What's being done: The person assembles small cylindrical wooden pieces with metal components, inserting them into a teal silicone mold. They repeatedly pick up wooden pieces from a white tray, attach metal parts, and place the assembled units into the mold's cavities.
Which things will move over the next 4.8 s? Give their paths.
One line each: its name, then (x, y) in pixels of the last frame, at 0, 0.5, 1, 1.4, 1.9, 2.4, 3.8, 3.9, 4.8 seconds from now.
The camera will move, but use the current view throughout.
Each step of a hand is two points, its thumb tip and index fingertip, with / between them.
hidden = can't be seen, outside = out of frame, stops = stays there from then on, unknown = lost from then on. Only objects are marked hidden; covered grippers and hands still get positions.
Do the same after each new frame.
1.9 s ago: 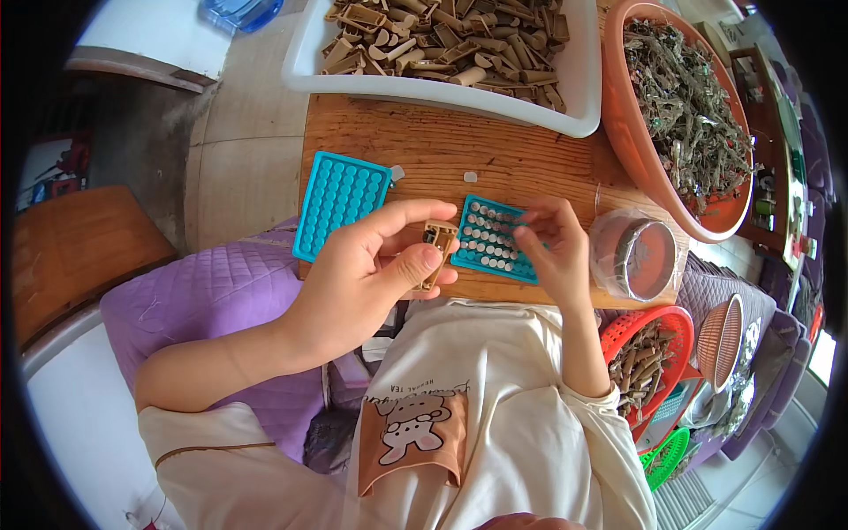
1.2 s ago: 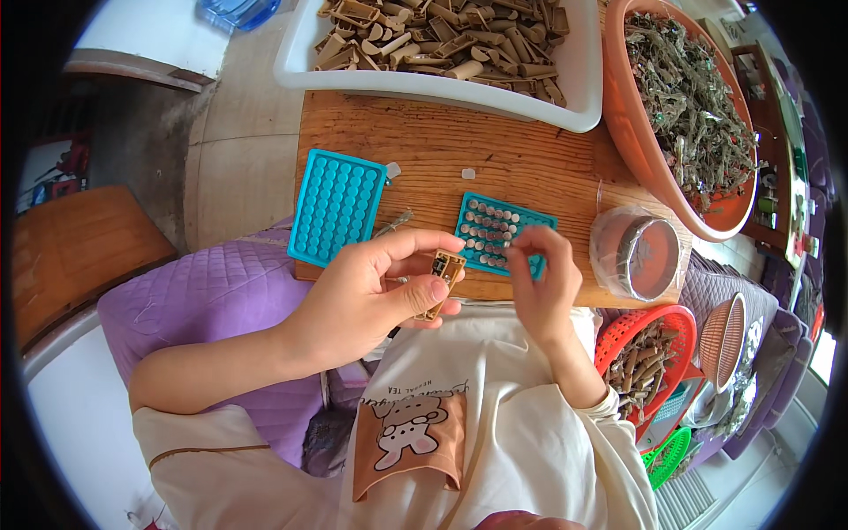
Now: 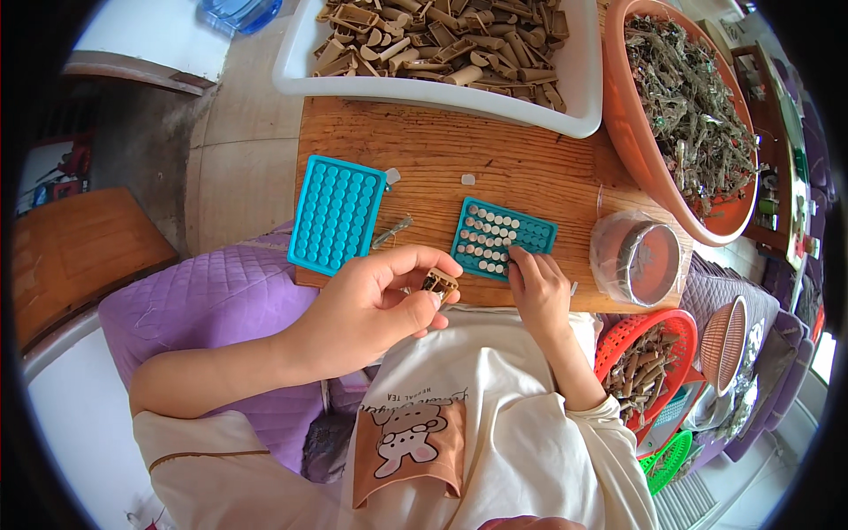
right hand: (517, 267)/(515, 252) (461, 312)/(482, 312) (478, 295)/(484, 284) (515, 274)/(527, 254) (517, 277)/(514, 263) (472, 288)/(488, 282) (438, 34)/(448, 24) (434, 34)/(451, 18) (550, 65)/(560, 53)

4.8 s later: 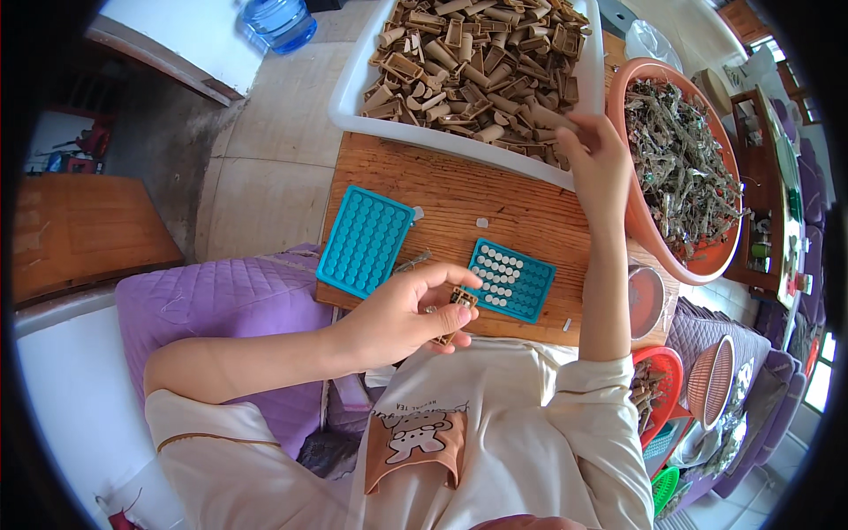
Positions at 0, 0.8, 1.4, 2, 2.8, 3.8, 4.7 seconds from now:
tan half-cylinder shell with light module: (458, 307) (446, 236) (456, 252) (460, 256) (446, 250) (449, 280) (454, 283)
tan half-cylinder cover: (551, 119) (465, 251) (483, 251) (471, 264) (445, 264) (458, 281) (459, 285)
left hand: (468, 311)/(476, 295) (438, 241)/(450, 210) (455, 275)/(459, 222) (458, 285)/(463, 237) (464, 280)/(457, 238) (431, 239)/(479, 252) (450, 272)/(472, 274)
right hand: (563, 130)/(572, 120) (476, 263)/(477, 241) (467, 278)/(473, 251) (434, 280)/(457, 265) (383, 276)/(387, 269) (422, 331)/(454, 306) (555, 323)/(554, 299)

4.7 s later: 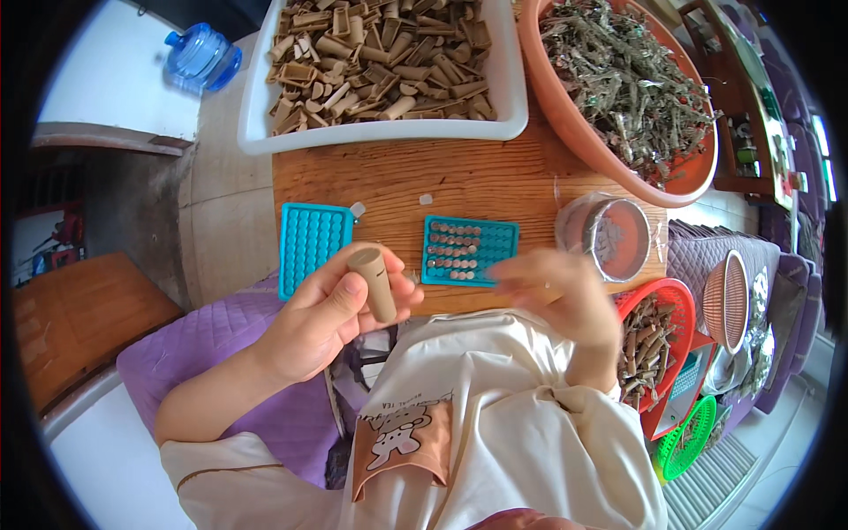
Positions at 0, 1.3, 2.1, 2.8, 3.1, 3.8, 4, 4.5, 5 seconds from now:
tan half-cylinder shell with light module: (372, 282) (387, 286) (394, 303) (402, 314) (396, 311) (386, 296) (369, 275) (427, 285) (459, 318)
tan half-cylinder cover: (379, 282) (393, 286) (399, 303) (407, 315) (401, 312) (391, 295) (375, 275) (432, 289) (464, 321)
small clear plastic tab: hidden (636, 230) (407, 280) (414, 296) (407, 288) (392, 269) (388, 263) hidden hidden
left hand: (358, 274)/(397, 265) (371, 265)/(401, 268) (378, 275)/(416, 278) (391, 285)/(422, 283) (391, 286)/(417, 284) (385, 273)/(406, 271) (389, 298)/(384, 261) (406, 338)/(427, 330) (416, 347)/(441, 341)
right hand: (517, 291)/(508, 265) (634, 238)/(629, 223) (422, 278)/(428, 274) (426, 295)/(435, 296) (419, 292)/(424, 290) (411, 279)/(410, 267) (423, 263)/(418, 268) (456, 296)/(401, 268) (474, 333)/(440, 300)

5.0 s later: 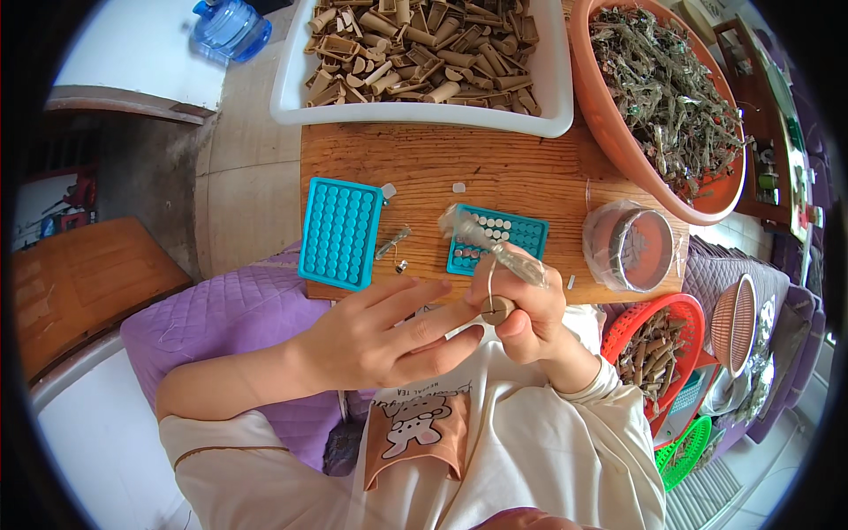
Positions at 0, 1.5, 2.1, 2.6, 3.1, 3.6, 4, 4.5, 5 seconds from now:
tan half-cylinder shell: hidden hidden (492, 24) (392, 241) (405, 274) (405, 277) (407, 266) (397, 249) (387, 255)
coiled wire light string with circuit module: hidden hidden hidden hidden hidden (716, 20) (674, 88) (445, 245) (416, 263)
left hand: (443, 336)/(470, 332) (377, 316)/(388, 289) (394, 309)/(408, 287) (395, 246)/(409, 206) (392, 240)/(420, 242) (396, 241)/(424, 246) (400, 244)/(420, 230) (413, 287)/(402, 216) (412, 301)/(383, 229)
right hand: (512, 326)/(475, 290) (552, 75)/(542, 55) (513, 30)/(517, 28) (410, 264)/(404, 252) (624, 76)/(618, 53) (704, 13)/(703, 8) (658, 87)/(665, 68) (443, 254)/(442, 229) (418, 279)/(433, 266)

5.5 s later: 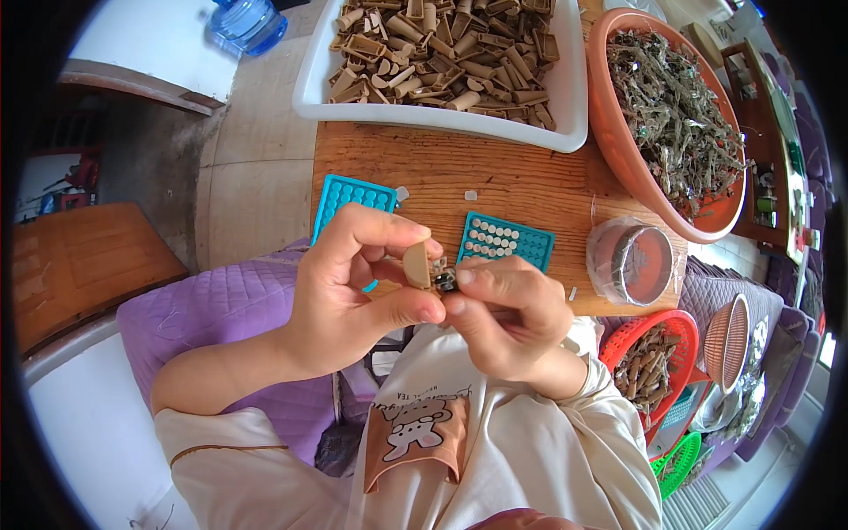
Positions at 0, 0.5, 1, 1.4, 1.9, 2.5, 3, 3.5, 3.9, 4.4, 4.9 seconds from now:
tan half-cylinder shell: (420, 265) (426, 287) (410, 228) (407, 229) (406, 231) (436, 256) (435, 266) (450, 296) (448, 302) stops
coiled wire light string with circuit module: (444, 277) (443, 296) (436, 284) (442, 292) (411, 290) (430, 260) (429, 255) (447, 280) (448, 287) (450, 292) (447, 298)
left hand: (437, 323)/(416, 240) (441, 331)/(432, 252) (396, 212)/(413, 189) (394, 218)/(403, 191) (390, 208)/(416, 196) (439, 271)/(443, 240) (437, 265)/(446, 236) (456, 296)/(465, 274) (457, 302)/(465, 284) (460, 309)/(466, 283) (457, 317)/(468, 299)
right hand: (438, 300)/(460, 281) (435, 311)/(447, 290) (448, 266)/(455, 236) (456, 270)/(475, 232) (434, 272)/(443, 213) (417, 270)/(441, 220) (441, 267)/(440, 222) (537, 236)/(545, 222) (512, 266)/(527, 246) (512, 278)/(518, 266) (474, 308)/(486, 298)

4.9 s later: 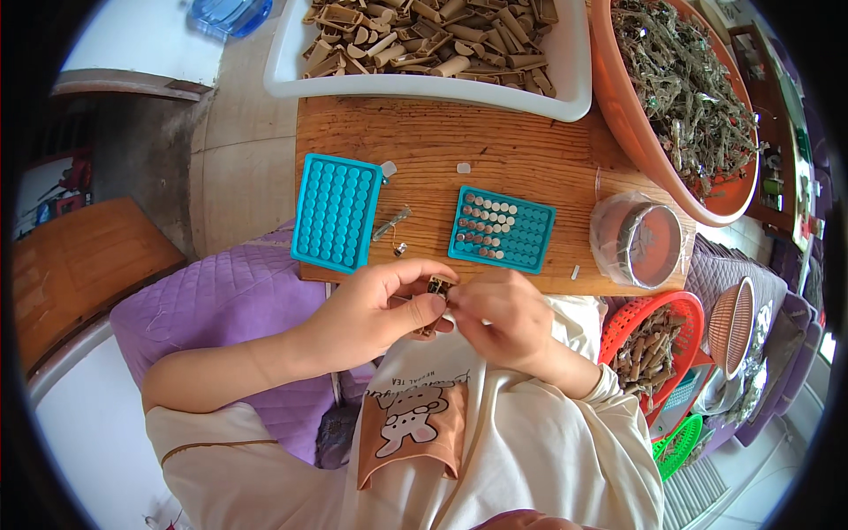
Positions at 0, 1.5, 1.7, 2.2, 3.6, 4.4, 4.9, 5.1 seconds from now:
left hand: (445, 308)/(458, 285) (433, 313)/(445, 283) (429, 307)/(442, 282) (435, 311)/(457, 297) (440, 316)/(450, 285) (434, 311)/(452, 294) (442, 306)/(460, 289) (442, 289)/(460, 265)
right hand: (465, 294)/(477, 286) (459, 307)/(464, 302) (459, 302)/(457, 297) (514, 228)/(531, 214) (460, 305)/(469, 299) (454, 286)/(452, 222) (512, 33)/(525, 28) (510, 28)/(514, 19)

